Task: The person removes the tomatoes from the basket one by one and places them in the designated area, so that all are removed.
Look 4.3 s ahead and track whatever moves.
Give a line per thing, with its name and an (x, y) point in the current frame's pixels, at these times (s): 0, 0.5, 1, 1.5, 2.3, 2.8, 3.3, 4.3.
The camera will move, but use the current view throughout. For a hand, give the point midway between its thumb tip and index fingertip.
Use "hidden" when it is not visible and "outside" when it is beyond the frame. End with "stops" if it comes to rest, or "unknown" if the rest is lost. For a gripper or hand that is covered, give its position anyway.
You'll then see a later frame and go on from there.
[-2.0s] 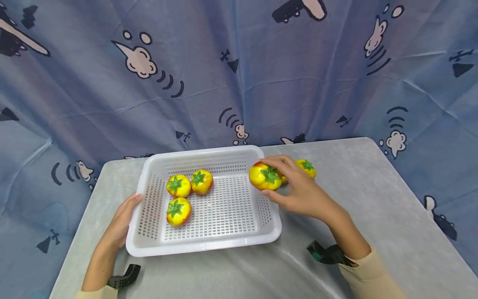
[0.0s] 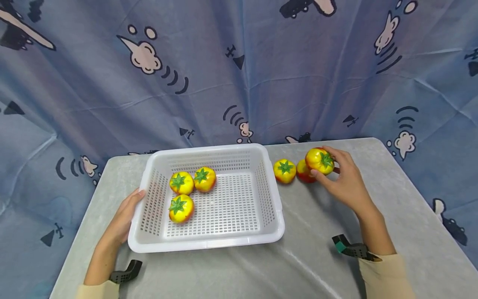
yellow-red tomato: (320, 161) (330, 162) (332, 165) (331, 168) stops
right hand: (325, 159) (335, 158) (338, 161) (336, 164) (335, 167) (336, 166) (338, 165) (339, 162)

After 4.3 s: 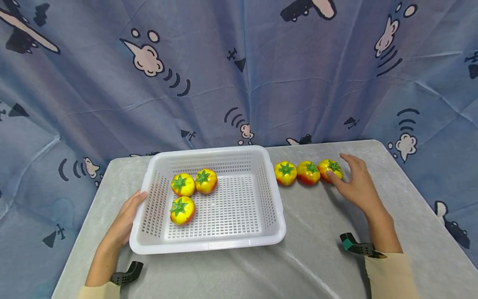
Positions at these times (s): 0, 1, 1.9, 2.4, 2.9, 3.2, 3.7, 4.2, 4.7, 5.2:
right hand: (340, 164) (330, 160) (296, 166) (277, 168) (256, 168) (240, 173) (218, 186) (201, 197) (189, 203) (183, 212)

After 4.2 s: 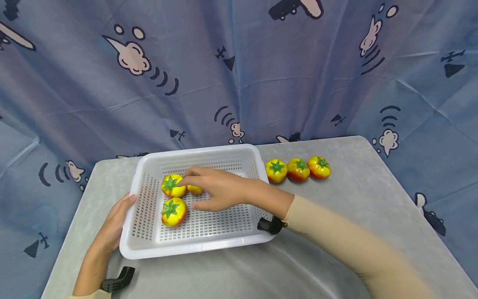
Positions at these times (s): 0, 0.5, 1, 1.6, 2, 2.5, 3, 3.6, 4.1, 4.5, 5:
yellow-red tomato: (174, 212) (174, 212) (174, 212) (172, 216) (175, 217) (174, 220) (175, 219) (178, 218) (183, 217) (185, 216) (191, 212)
right hand: (193, 197) (181, 205) (174, 214) (177, 220) (183, 219) (181, 221) (182, 223) (184, 221) (188, 221) (192, 219) (195, 214)

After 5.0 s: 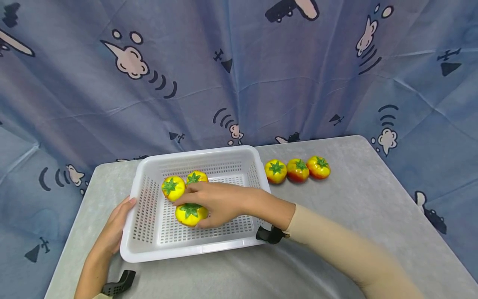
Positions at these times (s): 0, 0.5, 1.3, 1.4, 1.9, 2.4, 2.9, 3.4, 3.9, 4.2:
yellow-red tomato: (191, 213) (204, 206) (223, 196) (226, 192) (253, 181) (278, 181) (283, 184) (283, 188) (284, 192) (284, 193)
right hand: (195, 216) (207, 208) (228, 197) (231, 195) (257, 183) (282, 180) (289, 182) (288, 185) (287, 190) (288, 192)

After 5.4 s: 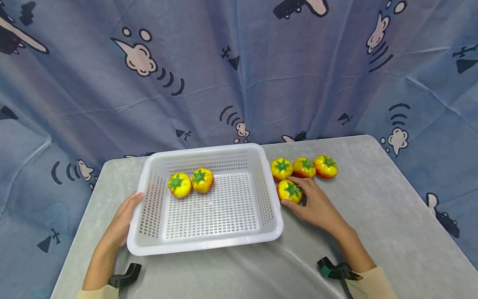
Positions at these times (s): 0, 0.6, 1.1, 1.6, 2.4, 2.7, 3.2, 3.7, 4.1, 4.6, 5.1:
right hand: (294, 190) (295, 190) (296, 189) (298, 186) (290, 176) (284, 172) (272, 168) (262, 165) (252, 164) (233, 169) (220, 172)

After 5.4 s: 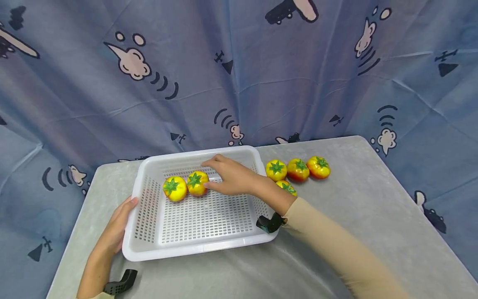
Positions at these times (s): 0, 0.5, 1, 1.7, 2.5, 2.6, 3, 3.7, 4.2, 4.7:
yellow-red tomato: (198, 184) (198, 184) (197, 183) (198, 184) (200, 182) (200, 182) (205, 181) (216, 180) (227, 177) (237, 177)
right hand: (211, 176) (205, 179) (201, 180) (202, 183) (203, 182) (203, 182) (209, 181) (220, 181) (231, 177) (242, 178)

